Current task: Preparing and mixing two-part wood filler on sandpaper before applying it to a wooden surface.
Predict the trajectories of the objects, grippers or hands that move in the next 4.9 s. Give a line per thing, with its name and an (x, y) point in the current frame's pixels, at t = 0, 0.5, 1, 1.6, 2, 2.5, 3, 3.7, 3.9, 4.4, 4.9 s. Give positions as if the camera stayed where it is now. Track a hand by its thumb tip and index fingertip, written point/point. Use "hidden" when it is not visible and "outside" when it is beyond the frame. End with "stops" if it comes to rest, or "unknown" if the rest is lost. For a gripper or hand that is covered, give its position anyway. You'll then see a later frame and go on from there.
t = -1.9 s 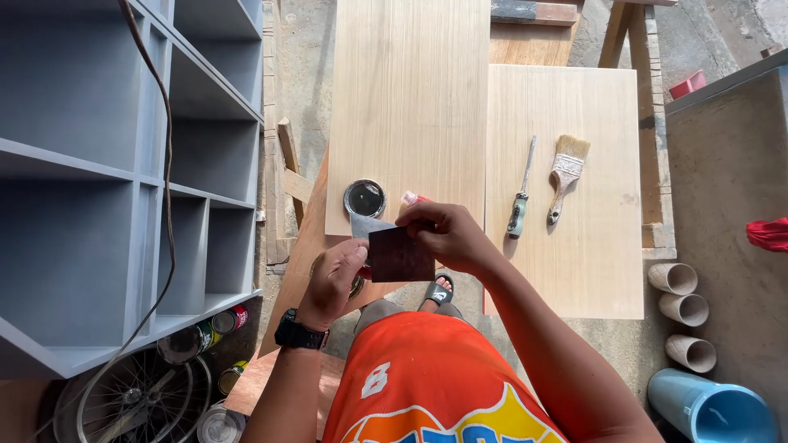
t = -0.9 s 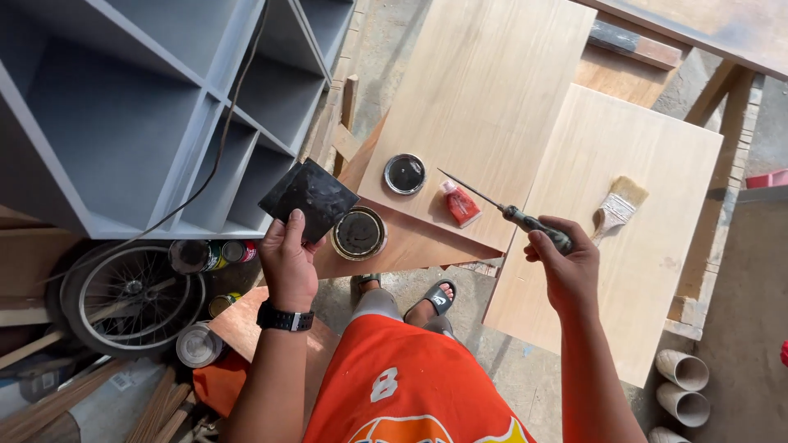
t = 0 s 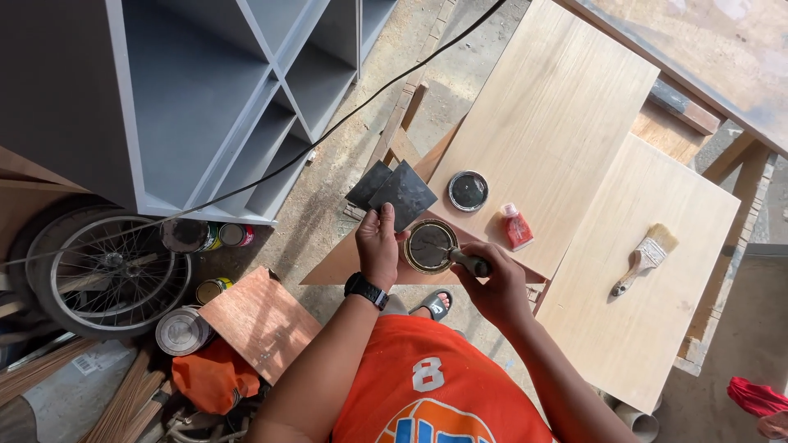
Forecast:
dark reddish-black square sheet: (405, 196) (416, 194) (416, 196) (387, 201) (417, 215) (435, 222) (430, 220) (456, 222) (464, 225) (488, 226) (494, 231)
black square sheet: (368, 185) (380, 181) (381, 184) (355, 189) (397, 178) (426, 176) (423, 176) (457, 175) (470, 176) (494, 180) (505, 184)
green-handled screwdriver: (457, 255) (462, 268) (464, 240) (517, 248) (564, 251) (540, 243) (530, 255) (545, 282) (551, 285) (566, 287) (569, 289)
left hand: (387, 206)/(396, 217) (400, 206)/(407, 208) (401, 208)/(409, 213) (378, 204)/(380, 205) (406, 212)/(408, 210) (429, 217)/(432, 209) (423, 214)/(427, 206) (448, 216)/(453, 209) (461, 219)/(466, 212) (481, 217)/(487, 211) (489, 222)/(495, 218)
right hand: (453, 268)/(463, 253) (454, 271)/(450, 264) (467, 241)/(475, 230) (533, 246)/(543, 237) (603, 253)/(608, 244) (574, 244)/(576, 240) (547, 273)/(540, 256) (549, 307)/(539, 265) (564, 296)/(550, 271) (559, 313)/(560, 279) (566, 316)/(565, 287)

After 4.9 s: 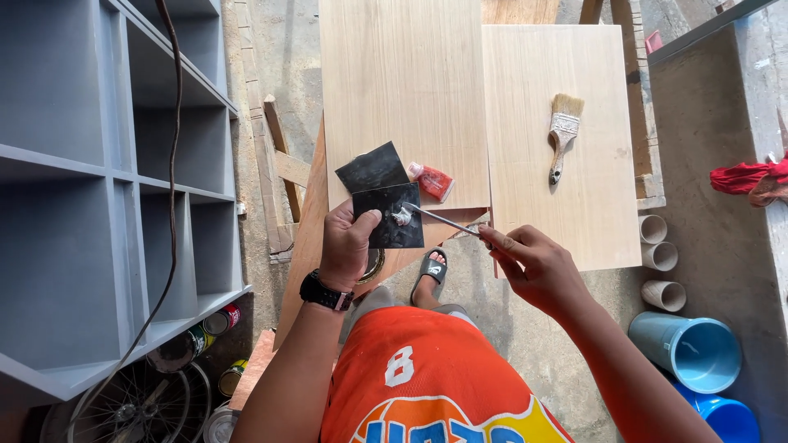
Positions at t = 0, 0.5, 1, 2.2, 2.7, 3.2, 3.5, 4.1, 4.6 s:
dark reddish-black square sheet: (389, 217) (353, 212) (327, 238) (289, 263) (285, 239) (296, 236) (299, 236) (247, 245) (257, 253)
black square sheet: (372, 169) (330, 168) (291, 207) (247, 243) (245, 217) (261, 209) (264, 209) (199, 231) (211, 237)
green-handled screwdriver: (478, 234) (509, 199) (509, 172) stops
round metal can lid: (369, 174) (369, 174) (369, 174) (374, 166) (347, 255) (352, 255) (352, 255) (331, 252) (324, 262)
left hand: (380, 211)/(382, 204) (341, 204)/(341, 195) (311, 243)/(310, 237) (280, 267)/(277, 263) (270, 254)/(269, 251) (284, 242)/(282, 241) (287, 242)/(284, 242) (231, 257)/(227, 252) (243, 261)/(241, 256)
right hand: (499, 251)/(480, 228) (499, 213)/(512, 200) (502, 184)/(514, 177) (361, 162)/(368, 135) (354, 285)/(356, 248) (365, 282)/(351, 246) (363, 283)/(351, 247) (331, 264)/(331, 218) (326, 272)/(316, 234)

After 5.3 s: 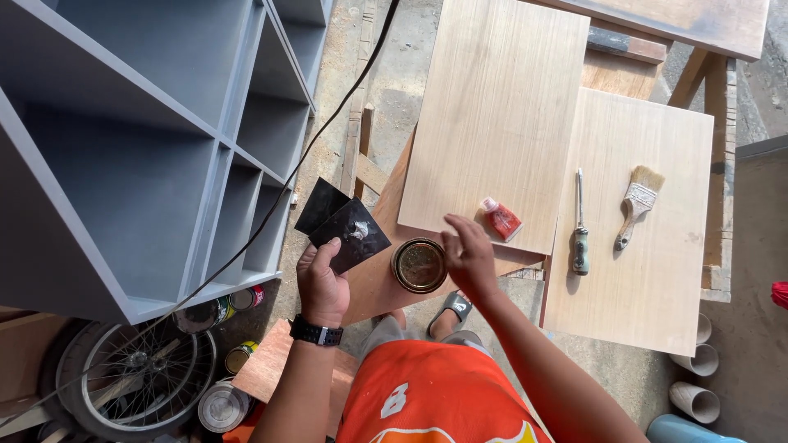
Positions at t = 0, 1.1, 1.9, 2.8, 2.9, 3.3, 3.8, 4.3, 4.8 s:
dark reddish-black square sheet: (351, 235) (497, 208) (477, 191) (449, 192) (444, 199) (423, 209) (473, 193) (469, 240) (458, 266)
black square sheet: (320, 206) (457, 185) (436, 173) (408, 177) (403, 184) (382, 201) (436, 177) (445, 201) (444, 214)
red hardener tube: (504, 221) (491, 272) (483, 260) (447, 257) (444, 264) (430, 270) (533, 249) (573, 249) (539, 223)
small white tube cap: (489, 204) (510, 285) (516, 271) (530, 226) (522, 215) (526, 219) (532, 226) (542, 237) hidden
left hand: (338, 239)/(337, 233) (465, 210)/(479, 241) (456, 199)/(466, 222) (424, 199)/(440, 197) (419, 205)/(435, 204) (395, 222)/(414, 218) (444, 206)/(469, 219) (437, 232)/(459, 236) (454, 258)/(450, 251)
right hand: (444, 236)/(445, 217) (500, 298)/(528, 278) (534, 276)/(543, 287) (525, 227)/(530, 217) (519, 221)/(527, 204) (498, 244)/(506, 220) (545, 264)/(557, 274) (601, 256)/(602, 250) (564, 223)/(532, 209)

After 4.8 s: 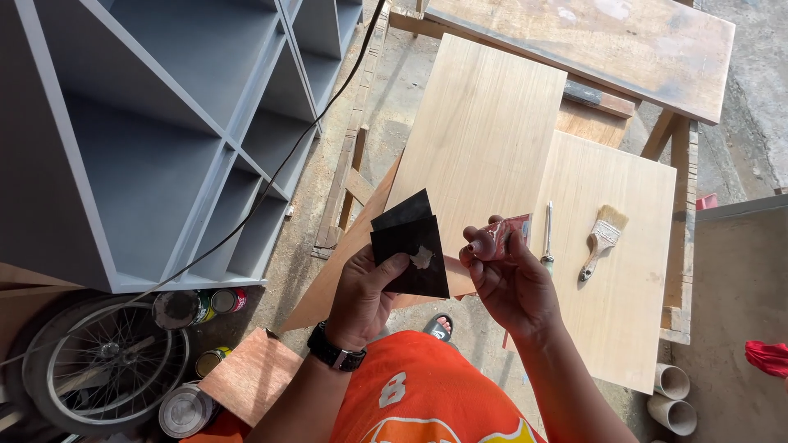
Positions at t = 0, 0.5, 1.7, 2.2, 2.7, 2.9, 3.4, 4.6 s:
dark reddish-black square sheet: (411, 256) (428, 251) (461, 247) (469, 252) (471, 254) (469, 253) (462, 249) (463, 249)
black square sheet: (404, 209) (421, 205) (433, 214) (441, 218) (444, 218) (444, 216) stops
red hardener tube: (501, 239) (509, 242) (536, 231) (538, 231) (542, 237) (548, 235) (546, 229) (538, 237)
left hand: (409, 249)/(406, 243) (424, 242)/(423, 233) (454, 247)/(452, 241) (459, 248)/(459, 247) (462, 250)/(462, 247) (460, 248)/(459, 245) (450, 247)/(451, 239) (454, 246)/(454, 241)
right hand: (514, 233)/(488, 218) (513, 243)/(491, 225) (526, 221)/(516, 243) (534, 221)/(518, 247) (539, 224)/(516, 245) (543, 223)/(525, 239) (554, 239)/(528, 204) (522, 231)/(526, 220)

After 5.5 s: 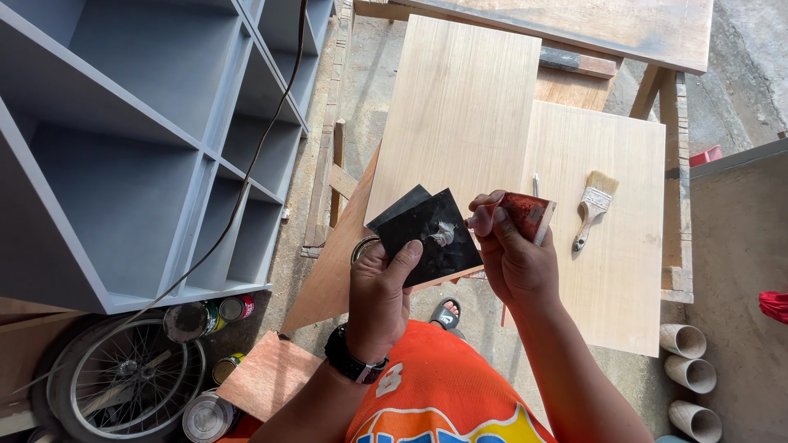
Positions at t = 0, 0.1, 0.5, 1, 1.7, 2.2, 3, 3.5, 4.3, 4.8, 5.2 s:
dark reddish-black square sheet: (431, 239) (431, 240) (427, 241) (423, 240) (410, 233) (410, 232) (415, 232) (402, 224) (317, 229) (329, 225) (346, 220)
black square sheet: (401, 204) (400, 204) (396, 205) (386, 205) (371, 203) (370, 201) (375, 200) (365, 191) (287, 198) (302, 194) (321, 187)
red hardener tube: (512, 217) (511, 217) (508, 218) (493, 215) (482, 212) (478, 209) (479, 208) (500, 192) (445, 225) (429, 261) (430, 255)
left hand: (421, 234)/(422, 227) (419, 235)/(420, 230) (415, 239)/(416, 233) (404, 249)/(408, 245) (398, 237)/(405, 231) (400, 234)/(405, 228) (404, 236)/(410, 230) (387, 228)/(392, 221) (303, 229)/(306, 225) (318, 222)/(320, 222) (336, 218)/(337, 218)
right hand: (493, 210)/(491, 201) (491, 211)/(490, 202) (487, 212)/(483, 206) (474, 207)/(463, 207) (466, 205)/(453, 205) (463, 203)/(448, 204) (464, 204)/(449, 203) (485, 191)/(478, 179) (451, 217)/(451, 219) (434, 269)/(442, 268) (474, 240)/(485, 222)

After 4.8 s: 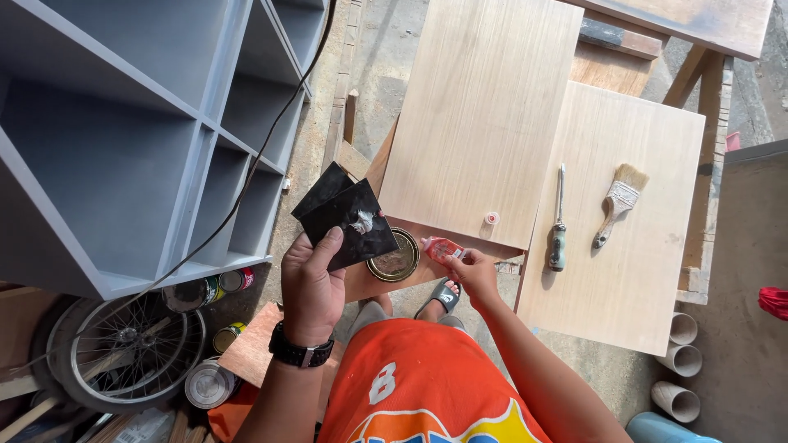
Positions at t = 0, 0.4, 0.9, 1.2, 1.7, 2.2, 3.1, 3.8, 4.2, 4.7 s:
dark reddish-black square sheet: (350, 225) (369, 220) (358, 232) (372, 236) (447, 270) (476, 308) (539, 339) (547, 371) (572, 345) (545, 329)
black square sheet: (321, 190) (342, 183) (328, 198) (346, 193) (449, 214) (499, 275) (558, 288) (543, 315) (573, 290) (541, 275)
green-handled screwdriver: (558, 224) (558, 224) (558, 224) (558, 224) (558, 224) (558, 224) (558, 224) (558, 224) (709, 252) (746, 127)
small white tube cap: (491, 219) (494, 219) (437, 268) (425, 259) hidden hidden (442, 260) stops
wooden-handled paintbrush: (619, 199) (619, 199) (619, 199) (619, 199) (619, 199) (619, 199) (619, 199) (623, 200) (570, 211) (621, 154)
left hand: (338, 221)/(340, 222) (359, 218)/(359, 218) (346, 228)/(348, 229) (362, 231)/(365, 228) (434, 268)/(442, 275) (466, 300)/(461, 307) (528, 328)/(536, 334) (539, 363)/(541, 364) (566, 337)/(569, 338) (537, 320)/(535, 326)
right hand: (445, 258)/(453, 256) (491, 230)/(503, 212) (437, 277)/(431, 262) (429, 267)/(425, 258) (466, 221)/(455, 202) (484, 242)/(475, 243) (601, 277)/(594, 272) (606, 239)/(607, 237) (556, 241)/(569, 245) (618, 183)/(630, 178)

